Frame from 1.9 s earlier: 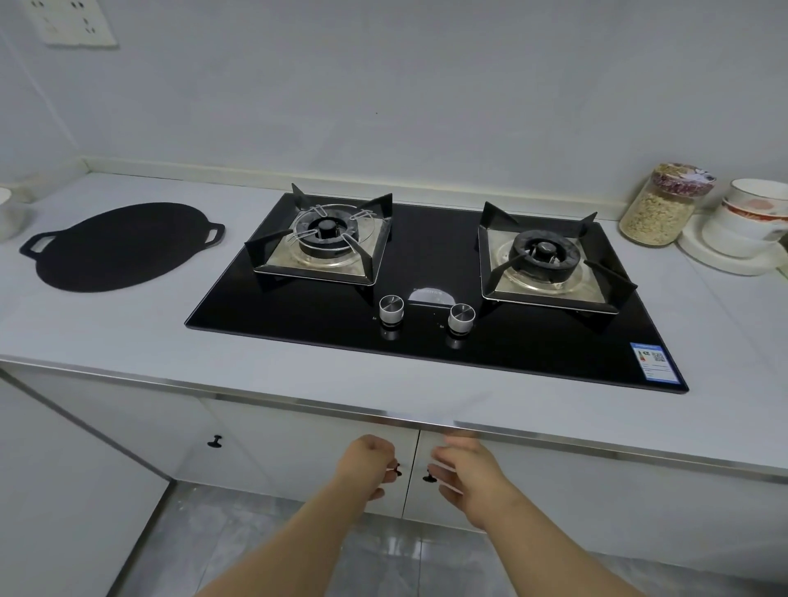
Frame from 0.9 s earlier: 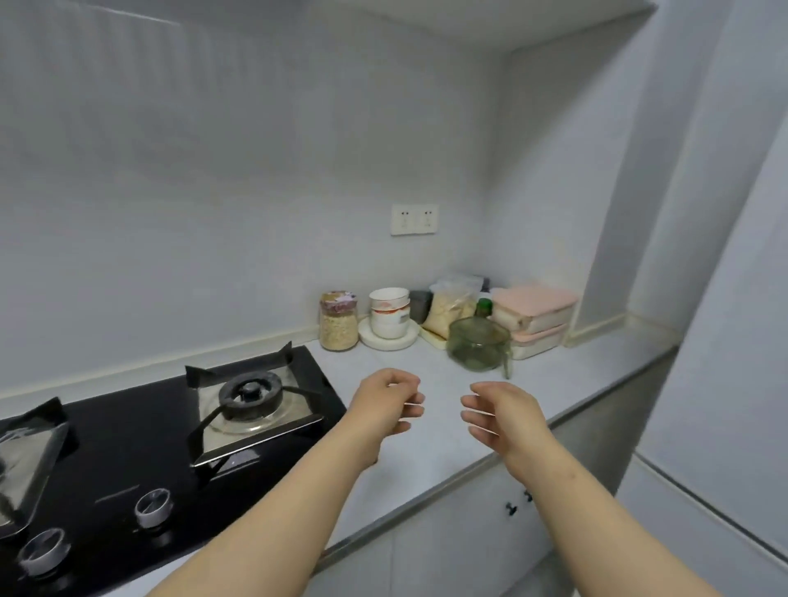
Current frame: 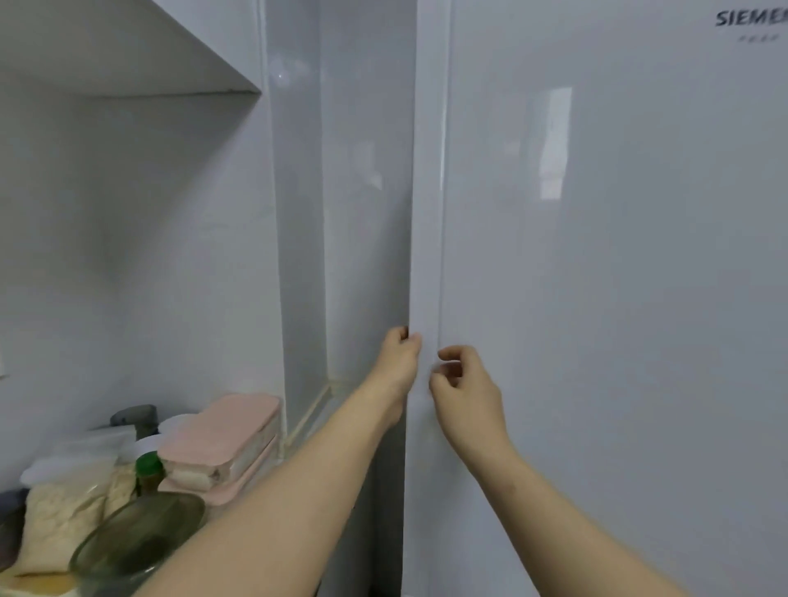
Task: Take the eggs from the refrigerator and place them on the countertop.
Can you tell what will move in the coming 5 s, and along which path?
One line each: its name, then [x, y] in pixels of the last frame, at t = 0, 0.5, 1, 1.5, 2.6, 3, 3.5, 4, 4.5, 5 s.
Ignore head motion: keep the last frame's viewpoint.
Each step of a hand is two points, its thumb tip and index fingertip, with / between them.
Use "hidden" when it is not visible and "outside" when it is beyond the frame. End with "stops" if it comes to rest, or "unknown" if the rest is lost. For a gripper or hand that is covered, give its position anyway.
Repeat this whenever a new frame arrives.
white refrigerator door: [603, 295] [644, 316] hidden hidden hidden hidden hidden hidden hidden hidden
left hand: [414, 334]/[416, 331] [405, 371]/[418, 383] unknown
right hand: [440, 371]/[435, 348] [413, 408]/[444, 391] unknown

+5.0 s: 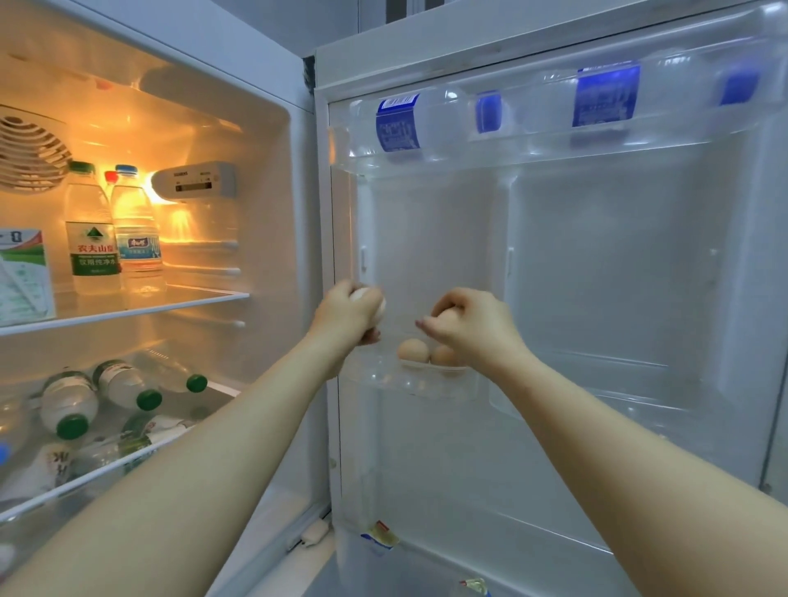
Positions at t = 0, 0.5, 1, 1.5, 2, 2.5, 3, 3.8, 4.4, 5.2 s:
pale pinkish egg: [368, 304] [213, 360] outside hidden hidden hidden hidden hidden hidden hidden
tan egg: [448, 318] [321, 355] outside hidden hidden hidden hidden hidden hidden hidden
left hand: [379, 285]/[379, 295] [225, 323]/[237, 330] outside unknown
right hand: [415, 314]/[429, 318] [308, 326]/[297, 341] outside unknown

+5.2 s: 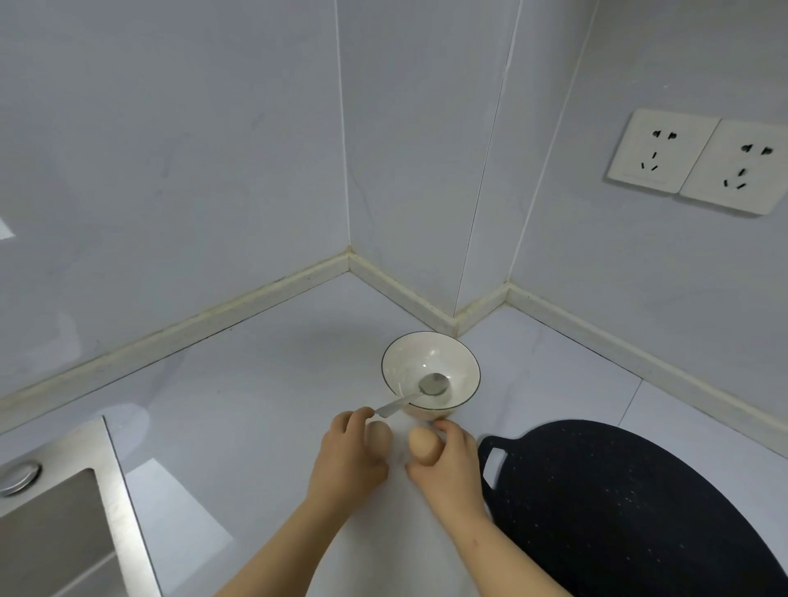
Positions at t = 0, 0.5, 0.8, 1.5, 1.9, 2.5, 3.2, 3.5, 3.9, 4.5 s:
pale pinkish egg: [378, 439] [391, 451] stops
left hand: [379, 456]/[369, 404] [377, 483]/[356, 412] [381, 497]/[357, 424] [383, 506]/[358, 435] [363, 499]/[342, 451] [376, 510]/[369, 432] [397, 501]/[396, 422] [396, 504]/[374, 440] [424, 566]/[387, 497] [426, 562]/[390, 492]
right hand: [409, 460]/[430, 417] [424, 489]/[450, 433] [428, 510]/[455, 451] [418, 523]/[449, 464] [418, 513]/[412, 478] [415, 504]/[412, 467] [431, 490]/[429, 469] [468, 512]/[459, 502] [507, 567]/[493, 557] [500, 562]/[485, 545]

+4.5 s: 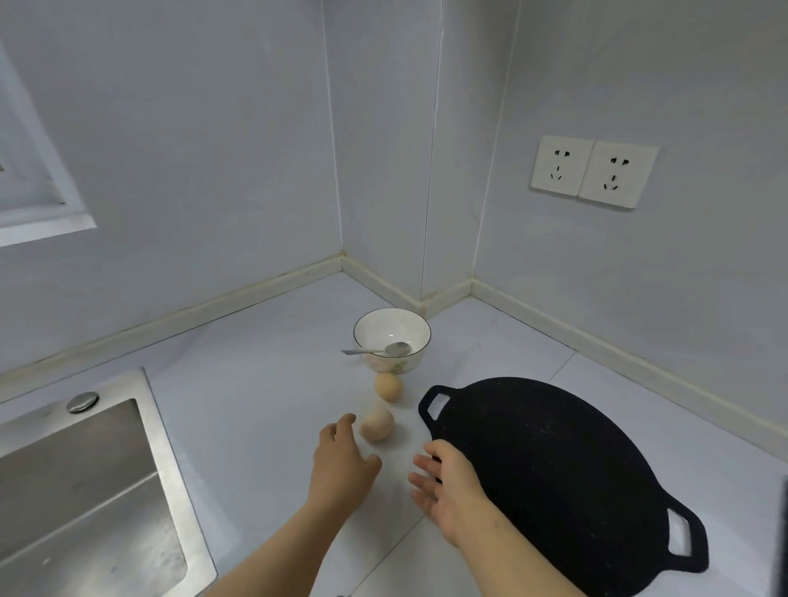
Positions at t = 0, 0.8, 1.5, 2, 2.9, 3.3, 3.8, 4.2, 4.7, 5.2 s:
pale pinkish egg: [377, 426] [356, 391] [360, 374] [352, 372] [352, 372] [352, 372] [352, 372] hidden hidden hidden
left hand: [370, 452]/[350, 409] [354, 387]/[346, 375] [350, 376]/[350, 358] [355, 395]/[338, 357] [362, 427]/[352, 413] [363, 436]/[354, 419] [435, 466]/[431, 447] outside unknown
right hand: [421, 448]/[416, 445] [405, 401]/[401, 395] [404, 389]/[399, 386] [406, 400]/[400, 398] [418, 433]/[414, 433] [423, 443]/[417, 442] [491, 496]/[492, 496] outside unknown

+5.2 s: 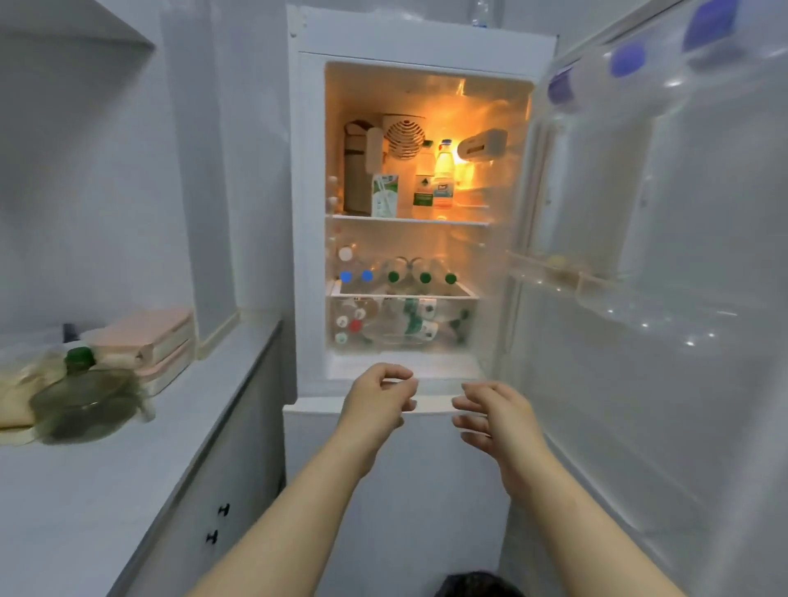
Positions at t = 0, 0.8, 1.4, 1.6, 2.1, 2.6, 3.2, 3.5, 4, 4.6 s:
cream egg: [557, 265] [557, 265] [550, 249] [547, 244] [541, 230] [431, 222] [168, 412] hidden hidden hidden
brown egg: hidden [574, 275] hidden hidden hidden [495, 239] [271, 391] outside hidden hidden
left hand: [412, 381]/[416, 377] [556, 251]/[575, 239] [561, 263]/[564, 257] [559, 266]/[571, 258] [559, 231]/[558, 226] [442, 207]/[445, 210] [163, 386]/[179, 378] unknown
right hand: [465, 391]/[461, 391] [567, 254]/[575, 246] [563, 268]/[573, 265] [558, 272]/[566, 267] [572, 252]/[577, 246] [489, 222]/[488, 223] [253, 372]/[247, 378] outside unknown

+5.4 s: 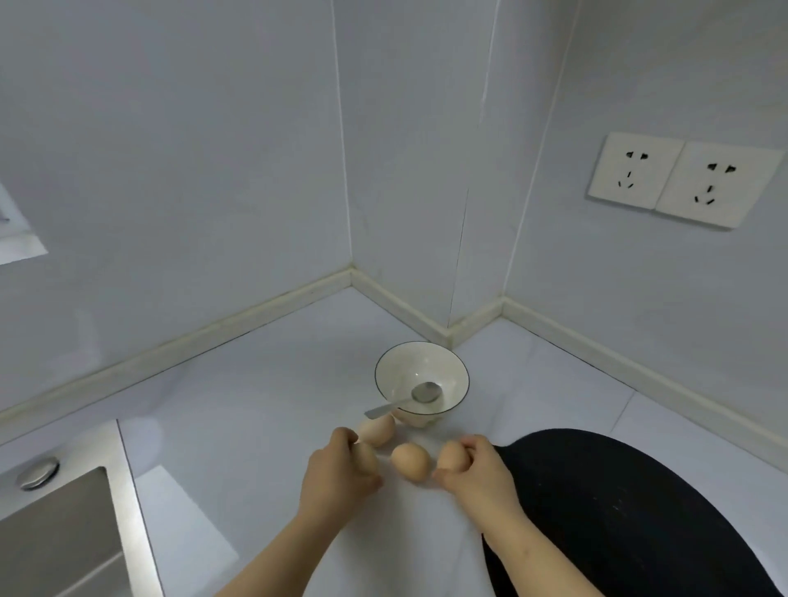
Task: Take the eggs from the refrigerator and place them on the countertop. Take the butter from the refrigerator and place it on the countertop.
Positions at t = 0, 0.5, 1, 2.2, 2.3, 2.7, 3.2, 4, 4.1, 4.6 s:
brown egg: [452, 458] [437, 442] [435, 445] [433, 459] [433, 459] [433, 459] [433, 459] hidden hidden hidden
left hand: [376, 470]/[355, 439] [373, 457]/[359, 435] [378, 462]/[358, 428] [381, 489]/[352, 432] [378, 488]/[351, 435] [378, 458]/[361, 434] [435, 483]/[433, 455] unknown
right hand: [429, 475]/[449, 441] [434, 445]/[438, 428] [436, 451]/[438, 428] [433, 496]/[441, 451] [433, 499]/[442, 453] [445, 488]/[452, 449] [486, 534]/[510, 488] unknown

